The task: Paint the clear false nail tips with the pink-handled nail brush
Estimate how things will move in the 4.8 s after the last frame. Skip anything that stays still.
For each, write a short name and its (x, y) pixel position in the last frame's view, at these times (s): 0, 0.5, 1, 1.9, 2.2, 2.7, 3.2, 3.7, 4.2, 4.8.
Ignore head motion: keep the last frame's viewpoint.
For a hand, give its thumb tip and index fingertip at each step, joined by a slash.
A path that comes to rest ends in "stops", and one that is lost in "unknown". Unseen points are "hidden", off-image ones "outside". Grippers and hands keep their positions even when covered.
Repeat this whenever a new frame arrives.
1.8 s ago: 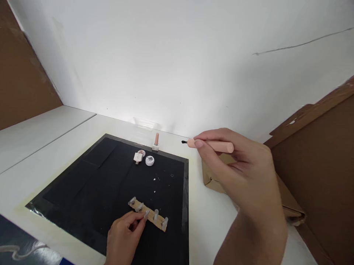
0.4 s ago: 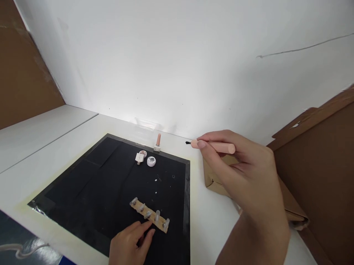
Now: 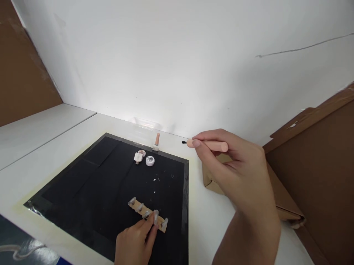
pink-handled nail brush: (207, 145) (206, 145) (204, 144) (197, 140) (187, 142) (177, 142) (180, 139) (171, 132) (161, 136) (158, 140)
clear false nail tip on a metal stand: (156, 216) (157, 226) (143, 173) stops
white square nail polish bottle: (138, 158) (138, 158) (138, 158) (138, 158) (137, 155) (136, 153) (134, 100) (117, 87) (112, 85) (113, 85)
left hand: (151, 224)/(156, 212) (152, 225)/(159, 223) (142, 174)/(143, 180) (133, 165)/(136, 164) (137, 160)/(144, 150) (136, 156)/(145, 152) (145, 117)/(148, 112) (138, 110)/(145, 109) (136, 112)/(142, 108) (138, 115)/(143, 110)
right hand: (198, 143)/(194, 149) (196, 141)/(191, 148) (194, 140)/(192, 146) (189, 137)/(184, 144) (179, 138)/(175, 145) (171, 140)/(167, 147) (171, 135)/(163, 138) (168, 135)/(157, 117) (162, 139)/(143, 123) (159, 139)/(142, 124)

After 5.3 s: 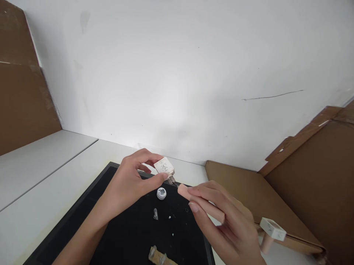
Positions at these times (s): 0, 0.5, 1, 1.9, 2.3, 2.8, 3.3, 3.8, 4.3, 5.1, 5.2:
pink-handled nail brush: (200, 202) (203, 203) (212, 200) (212, 198) (212, 199) (212, 199) (214, 201) (214, 200) (219, 201) (221, 201) (222, 201)
clear false nail tip on a metal stand: (156, 213) (156, 213) (156, 213) (156, 213) (156, 213) (156, 213) (155, 216) (159, 226) (163, 223) (177, 186) (177, 186)
white square nail polish bottle: (165, 169) (164, 168) (148, 159) (148, 185) (148, 188) (148, 189) (149, 191) (150, 193) stops
left hand: (166, 171)/(168, 164) (164, 171)/(167, 164) (150, 160)/(149, 155) (147, 191)/(151, 183) (146, 196)/(151, 185) (147, 197)/(153, 188) (148, 221)/(156, 215) (153, 215)/(158, 212) (156, 224)/(160, 224) (180, 193)/(179, 187) (179, 193)/(178, 188)
right hand: (195, 198)/(187, 193) (197, 200)/(191, 196) (205, 195)/(199, 190) (205, 193)/(201, 190) (205, 193)/(200, 190) (205, 192)/(201, 191) (208, 195)/(203, 193) (207, 194)/(203, 192) (212, 193)/(207, 193) stops

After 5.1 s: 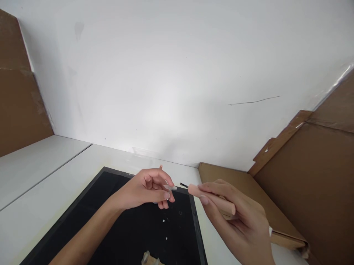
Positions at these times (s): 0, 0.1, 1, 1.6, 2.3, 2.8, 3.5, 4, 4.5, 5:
pink-handled nail brush: (210, 199) (210, 199) (210, 193) (206, 199) (217, 214) (204, 216) (209, 226) (202, 215) (204, 208) (197, 220)
clear false nail tip on a metal stand: (170, 188) (170, 188) (167, 182) (170, 188) (170, 190) (171, 191) (170, 189) (173, 194) (172, 197) (172, 189)
left hand: (173, 194)/(172, 188) (172, 194)/(171, 189) (170, 184)/(170, 187) (172, 187)/(173, 196) (171, 184)/(170, 195) (169, 185)/(171, 193) (163, 181)/(171, 188) (164, 185)/(173, 188) (163, 188)/(171, 192) (162, 184)/(170, 187)
right hand: (202, 192)/(196, 191) (202, 192)/(198, 191) (205, 193)/(200, 183) (202, 200)/(195, 194) (208, 214)/(203, 216) (201, 214)/(188, 218) (200, 217)/(191, 231) (198, 211)/(187, 217) (200, 206)/(189, 208) (195, 214)/(184, 223)

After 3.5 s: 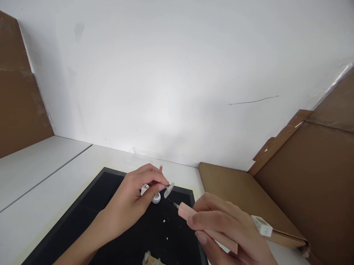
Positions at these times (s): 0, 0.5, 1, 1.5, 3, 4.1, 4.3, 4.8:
pink-handled nail brush: (206, 227) (200, 215) (202, 208) (195, 220) (192, 191) (201, 185) (199, 188) (194, 188)
clear false nail tip on a metal stand: (169, 190) (172, 194) (170, 198) (170, 190) (173, 193) (174, 195) (176, 198) (177, 199)
left hand: (162, 182)/(170, 189) (163, 186)/(171, 188) (161, 188)/(170, 193) (161, 185)/(169, 188) (170, 187)/(167, 185) (174, 189)/(169, 185) (176, 190)/(171, 186) (175, 194)/(171, 190)
right hand: (198, 217)/(188, 231) (196, 212)/(185, 217) (198, 207)/(187, 209) (193, 214)/(182, 224) (177, 198)/(174, 193) (189, 195)/(189, 198) (187, 197)/(188, 204) (183, 197)/(186, 204)

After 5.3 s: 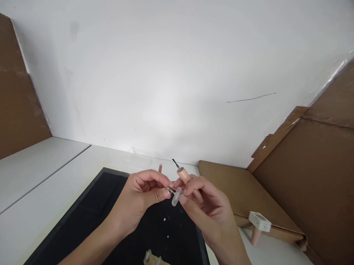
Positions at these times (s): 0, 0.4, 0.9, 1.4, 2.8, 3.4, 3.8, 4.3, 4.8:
pink-handled nail brush: (188, 182) (188, 183) (188, 182) (195, 176) (214, 204) (212, 204) (207, 204) (209, 201) (200, 203)
clear false nail tip on a metal stand: (176, 196) (177, 197) (176, 197) (173, 190) (172, 182) (172, 181) stops
left hand: (174, 190)/(171, 186) (175, 189)/(171, 185) (176, 188)/(170, 186) (174, 182)/(170, 178) (169, 173)/(169, 185) (167, 174)/(166, 186) stops
right hand: (180, 192)/(187, 200) (180, 192)/(186, 200) (178, 193)/(185, 202) (188, 185)/(187, 184) (202, 198)/(192, 190) (201, 199)/(192, 189) (197, 199)/(188, 190) (197, 198)/(191, 182) (194, 199)/(185, 189)

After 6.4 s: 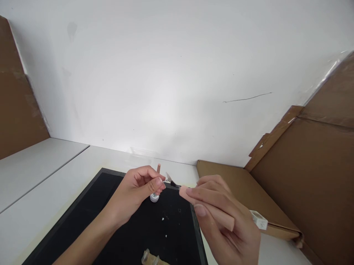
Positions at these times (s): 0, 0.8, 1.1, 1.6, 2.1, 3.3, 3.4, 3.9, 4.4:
pink-handled nail brush: (204, 206) (205, 209) (204, 210) (204, 209) (202, 207) (202, 210) (210, 210) (211, 210) (209, 206)
clear false nail tip on a metal stand: (169, 179) (169, 179) (169, 179) (168, 178) (168, 178) (166, 185) (165, 186) (165, 191) (165, 192)
left hand: (165, 175)/(162, 187) (164, 176)/(161, 188) (164, 176)/(161, 188) (164, 175)/(160, 188) (163, 175)/(160, 186) (167, 179)/(165, 183) stops
right hand: (194, 198)/(184, 193) (196, 201)/(184, 192) (195, 203)/(183, 197) (195, 205)/(185, 194) (193, 200)/(183, 196) (195, 203)/(182, 195) (201, 202)/(188, 194) (201, 203)/(189, 194) (200, 200)/(188, 191)

